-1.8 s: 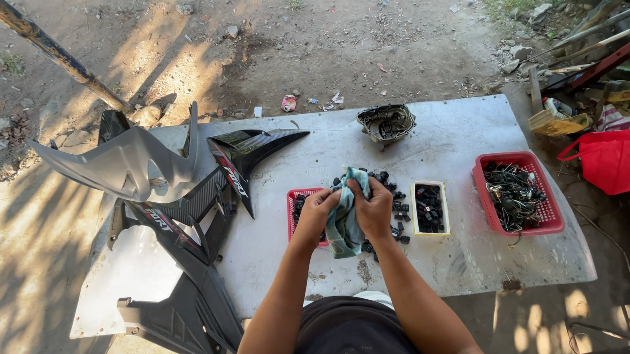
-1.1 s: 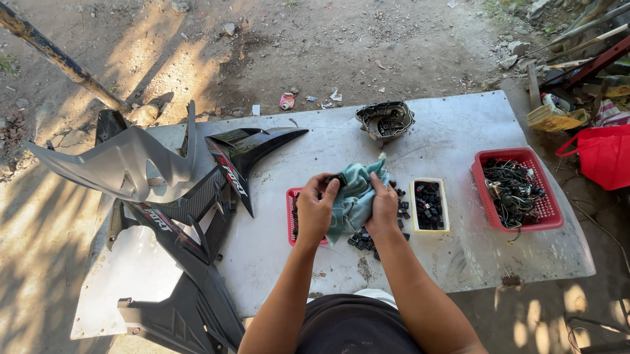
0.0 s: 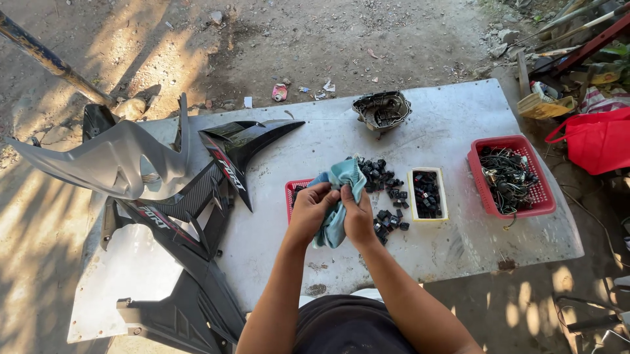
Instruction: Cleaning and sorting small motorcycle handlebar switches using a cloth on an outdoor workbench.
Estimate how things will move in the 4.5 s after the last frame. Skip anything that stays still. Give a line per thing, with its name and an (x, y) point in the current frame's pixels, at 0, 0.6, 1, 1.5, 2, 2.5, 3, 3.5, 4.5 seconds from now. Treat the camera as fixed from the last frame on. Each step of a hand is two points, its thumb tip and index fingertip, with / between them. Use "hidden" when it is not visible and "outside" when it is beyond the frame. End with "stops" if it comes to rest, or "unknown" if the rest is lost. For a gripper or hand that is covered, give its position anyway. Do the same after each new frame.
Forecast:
light blue cloth: (338, 197) (330, 219) (333, 251) (344, 234) (332, 230) (341, 225) (360, 210) (359, 200) (361, 187)
small black handlebar switch: (332, 192) (306, 199) (320, 199) (328, 199) (312, 207) hidden hidden hidden hidden
black handlebar switch with button: hidden hidden hidden (353, 171) (353, 171) (353, 171) (353, 171) (347, 178) (350, 146)
left hand: (339, 192)/(342, 187) (310, 202)/(308, 190) (322, 203)/(319, 194) (328, 201)/(325, 195) (310, 209)/(308, 205) (316, 204)/(318, 202) (348, 187)/(349, 186) (350, 182)/(344, 182) (349, 149)/(351, 154)
right hand: (343, 188)/(340, 180) (346, 189)/(353, 183) (322, 219)/(334, 213) (332, 203)/(332, 199) (315, 208)/(315, 206) (332, 206)/(330, 206) (359, 190)/(363, 187) (353, 182)/(353, 173) (363, 173)/(355, 172)

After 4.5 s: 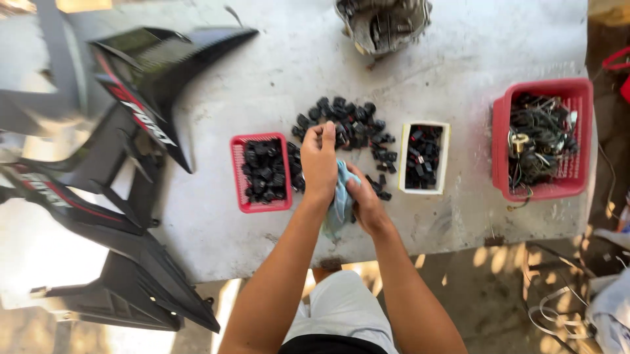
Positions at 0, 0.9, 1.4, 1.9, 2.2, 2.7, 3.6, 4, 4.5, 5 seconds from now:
light blue cloth: (340, 200) (267, 276) (276, 331) (366, 309) outside (356, 297) (343, 315) (361, 267) (361, 301) (363, 309)
black handlebar switch with button: (329, 129) hidden hidden outside outside hidden hidden outside outside outside
left hand: (328, 126)/(332, 130) (268, 287)/(278, 289) (268, 344)/outside outside outside outside outside outside outside/(348, 352) outside/(355, 348)
right hand: (345, 181)/(335, 163) (282, 300)/(281, 279) (277, 346)/(291, 319) (410, 328)/(380, 345) outside (394, 305)/(371, 295) (356, 332)/(357, 312) (381, 285)/(378, 268) (384, 317)/(388, 295) (376, 325)/(384, 306)

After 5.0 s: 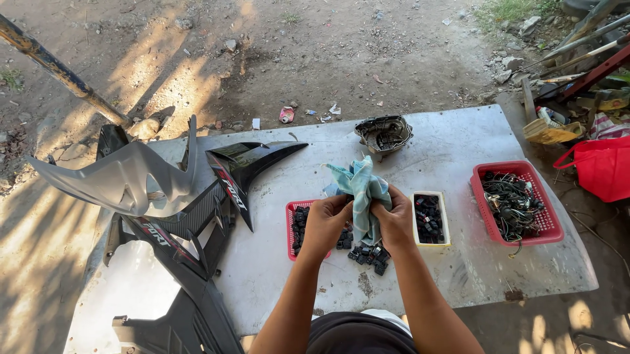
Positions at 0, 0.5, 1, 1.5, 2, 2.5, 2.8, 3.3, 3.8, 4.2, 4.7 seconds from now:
light blue cloth: (361, 193) (361, 194) (364, 195) (361, 197) (355, 192) (357, 190) (354, 196) (365, 195) (361, 204) stops
left hand: (357, 201)/(358, 198) (359, 203)/(361, 201) (357, 200)/(358, 193) (347, 196)/(347, 190) (345, 196)/(344, 185) (347, 200)/(352, 188) (345, 199)/(351, 189) (357, 200)/(357, 190) (357, 205)/(356, 194) (349, 201)/(348, 191) (354, 201)/(347, 184)
right hand: (369, 203)/(369, 188) (369, 202)/(369, 190) (369, 208)/(372, 192) (360, 199)/(363, 187) (355, 199)/(358, 184) (361, 194)/(361, 184) (356, 202)/(353, 188) (369, 194)/(362, 190) (367, 201)/(363, 195) (358, 207)/(358, 198) (359, 207)/(361, 195)

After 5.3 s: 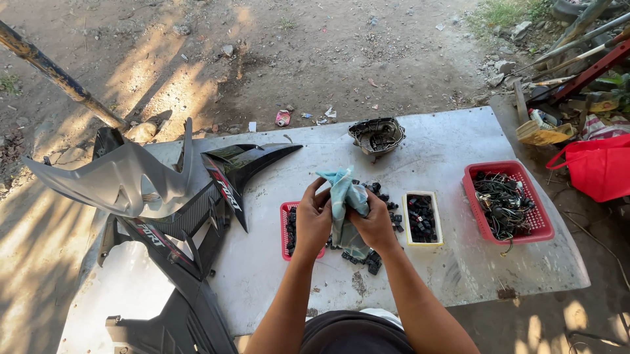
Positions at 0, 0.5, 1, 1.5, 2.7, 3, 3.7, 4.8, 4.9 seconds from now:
light blue cloth: (345, 204) (357, 204) (373, 193) (351, 204) (351, 201) (347, 200) (367, 202) (357, 203) (348, 202)
left hand: (335, 200)/(325, 176) (351, 198)/(344, 182) (334, 196)/(333, 181) (340, 202)/(340, 186) (343, 199)/(338, 188) (338, 195)/(335, 183) (358, 192)/(359, 190) (351, 206)/(346, 199) (344, 204)/(337, 197)
right hand: (345, 205)/(349, 186) (362, 193)/(359, 199) (383, 187)/(382, 188) (352, 201)/(347, 194) (357, 200)/(352, 194) (343, 208)/(346, 191) (369, 211)/(366, 193) (362, 215)/(356, 198) (354, 216)/(348, 197)

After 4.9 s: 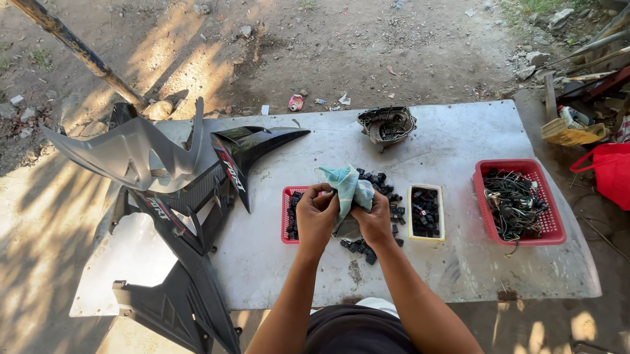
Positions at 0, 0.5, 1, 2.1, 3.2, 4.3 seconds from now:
left hand: (340, 195)/(334, 187) (322, 191)/(307, 173) (329, 185)/(322, 170) (328, 186)/(324, 180) (327, 188)/(327, 172) (320, 176)/(319, 169)
right hand: (352, 208)/(347, 189) (343, 196)/(339, 186) (351, 188)/(348, 184) (344, 194)/(342, 185) (343, 192)/(341, 187) (331, 190)/(336, 186)

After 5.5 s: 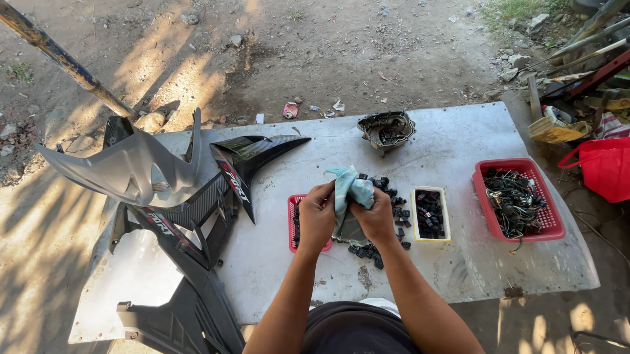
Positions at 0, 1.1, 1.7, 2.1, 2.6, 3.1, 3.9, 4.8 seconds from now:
light blue cloth: (349, 197) (348, 199) (351, 200) (361, 203) (377, 208) (392, 212) (375, 203) (342, 207)
black handlebar switch with button: hidden (323, 187) (331, 195) (348, 195) (369, 196) (387, 203) (366, 199) (326, 201)
left hand: (337, 192)/(339, 180) (331, 185)/(324, 175) (342, 196)/(337, 175) (346, 194)/(347, 182) (371, 198)/(372, 188) (398, 201)/(388, 194) (374, 202)/(362, 189) (340, 212)/(332, 187)
right hand: (352, 201)/(352, 188) (355, 196)/(353, 180) (354, 198)/(355, 187) (360, 199)/(362, 184) (383, 198)/(376, 193) (395, 197)/(387, 189) (376, 192)/(372, 196) (342, 197)/(343, 198)

